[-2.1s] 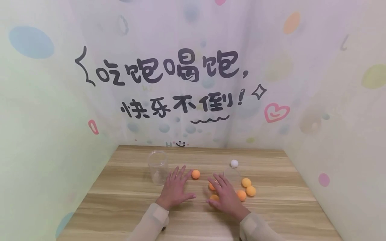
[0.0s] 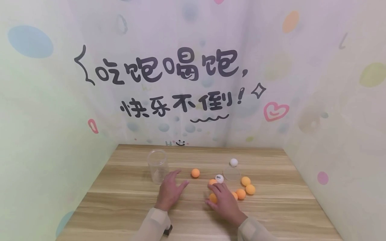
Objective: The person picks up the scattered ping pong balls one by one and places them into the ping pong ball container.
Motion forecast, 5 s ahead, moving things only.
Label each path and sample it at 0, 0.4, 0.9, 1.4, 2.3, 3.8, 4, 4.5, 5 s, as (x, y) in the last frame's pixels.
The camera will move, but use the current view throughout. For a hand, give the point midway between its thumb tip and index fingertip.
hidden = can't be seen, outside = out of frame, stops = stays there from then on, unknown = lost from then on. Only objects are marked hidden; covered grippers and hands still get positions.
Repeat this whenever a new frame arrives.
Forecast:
yellow-orange ping pong ball: (213, 198) (213, 198) (213, 198) (212, 199) (209, 198) (205, 195) (204, 195) (204, 194) (201, 193)
left hand: (183, 175) (181, 173) (174, 173) (173, 173) (167, 173) (155, 170) (155, 169) (156, 165) (157, 162)
right hand: (206, 193) (205, 195) (204, 198) (206, 198) (204, 198) (201, 194) (200, 194) (200, 192) (196, 191)

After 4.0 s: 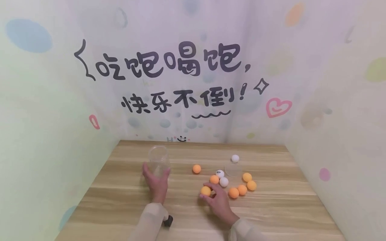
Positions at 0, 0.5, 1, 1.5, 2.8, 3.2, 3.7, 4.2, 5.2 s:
clear plastic container: (159, 162) (159, 162) (159, 162) (159, 162) (162, 164) (165, 165) (167, 166) (168, 168) (170, 170)
yellow-orange ping pong ball: (206, 191) (205, 190) (202, 190) (201, 189) (197, 188) (197, 187) (197, 187) (197, 187) (196, 184)
left hand: (156, 165) (157, 162) (158, 158) (158, 158) (161, 159) (164, 160) (166, 161) (168, 162) (170, 165)
right hand: (201, 190) (201, 188) (198, 188) (197, 187) (193, 186) (192, 186) (192, 185) (192, 185) (192, 181)

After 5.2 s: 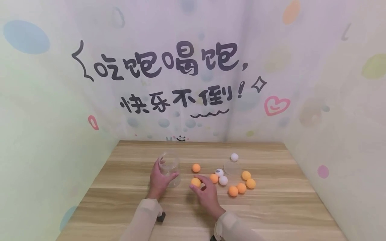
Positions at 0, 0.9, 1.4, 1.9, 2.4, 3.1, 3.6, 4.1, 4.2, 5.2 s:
clear plastic container: (169, 169) (172, 170) (172, 171) (172, 172) (172, 173) (174, 174) stops
yellow-orange ping pong ball: (195, 183) (196, 180) (195, 179) (194, 178) (192, 177) (189, 176) (188, 173) (186, 172) (186, 172) (183, 168)
left hand: (169, 164) (172, 165) (172, 167) (173, 168) (173, 168) (174, 169) stops
right hand: (191, 180) (193, 176) (191, 177) (191, 176) (190, 175) (187, 175) (186, 173) (184, 172) (185, 171) (182, 168)

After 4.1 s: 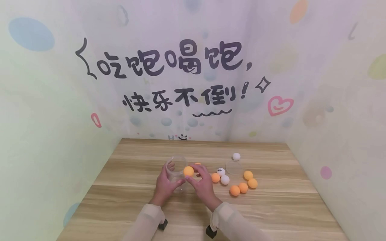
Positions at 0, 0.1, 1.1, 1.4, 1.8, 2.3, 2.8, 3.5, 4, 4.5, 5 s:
yellow-orange ping pong ball: (188, 171) (189, 171) (185, 167) (184, 167) (184, 167) (185, 167) (185, 170) (182, 176) (180, 184) (182, 190) (185, 187)
right hand: (187, 171) (187, 170) (184, 167) (183, 166) (183, 165) (183, 166) (183, 168) (185, 169) (188, 170) (190, 172) (194, 172)

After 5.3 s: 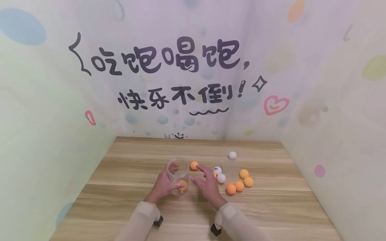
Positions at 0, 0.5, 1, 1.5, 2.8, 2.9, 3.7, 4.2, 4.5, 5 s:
orange ping pong ball: (213, 175) hidden hidden hidden hidden hidden (205, 180) stops
right hand: (193, 171) (194, 174) (195, 175) (197, 174) (197, 178) (196, 178) (197, 180) stops

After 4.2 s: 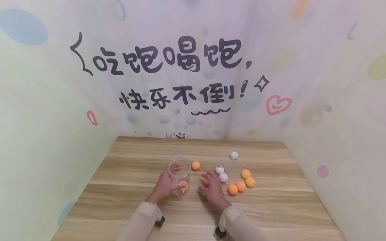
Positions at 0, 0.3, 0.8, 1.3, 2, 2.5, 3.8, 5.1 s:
orange ping pong ball: (206, 181) (206, 181) (206, 181) (205, 182) (204, 184) (203, 184) (198, 178) (195, 173)
right hand: (200, 181) (200, 181) (201, 182) (201, 182) (200, 183) (199, 182) (194, 175) (191, 171)

